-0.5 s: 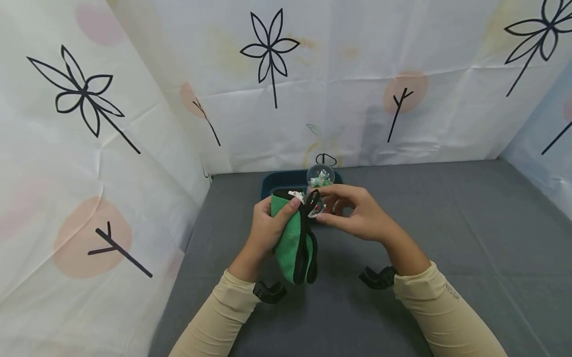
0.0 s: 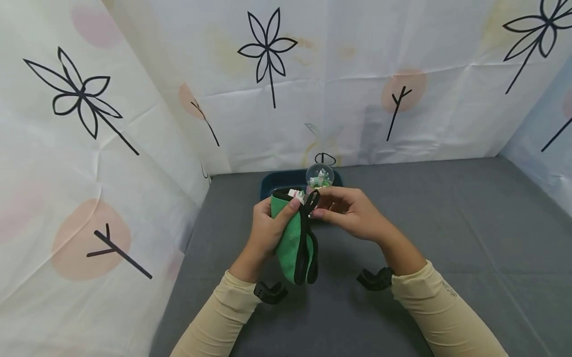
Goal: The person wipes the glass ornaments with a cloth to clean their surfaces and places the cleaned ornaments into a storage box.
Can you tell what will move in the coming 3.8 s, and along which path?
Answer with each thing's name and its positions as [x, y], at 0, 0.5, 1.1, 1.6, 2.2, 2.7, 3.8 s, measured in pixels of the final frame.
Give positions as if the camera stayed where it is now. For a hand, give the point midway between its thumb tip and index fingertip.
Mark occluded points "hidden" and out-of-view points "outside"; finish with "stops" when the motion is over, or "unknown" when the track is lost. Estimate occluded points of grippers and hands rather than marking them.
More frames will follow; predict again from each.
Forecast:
green cloth with black trim: [294, 236] [293, 234] [278, 223] [270, 218] [269, 218] [271, 220] [290, 235]
small clear glass ornament: [316, 205] [315, 203] [308, 185] [292, 195] [286, 199] [289, 202] hidden
left hand: [296, 203] [293, 204] [272, 195] [262, 190] [260, 192] [263, 192] [300, 207]
right hand: [312, 208] [315, 206] [307, 185] [282, 195] [279, 202] [279, 203] [333, 199]

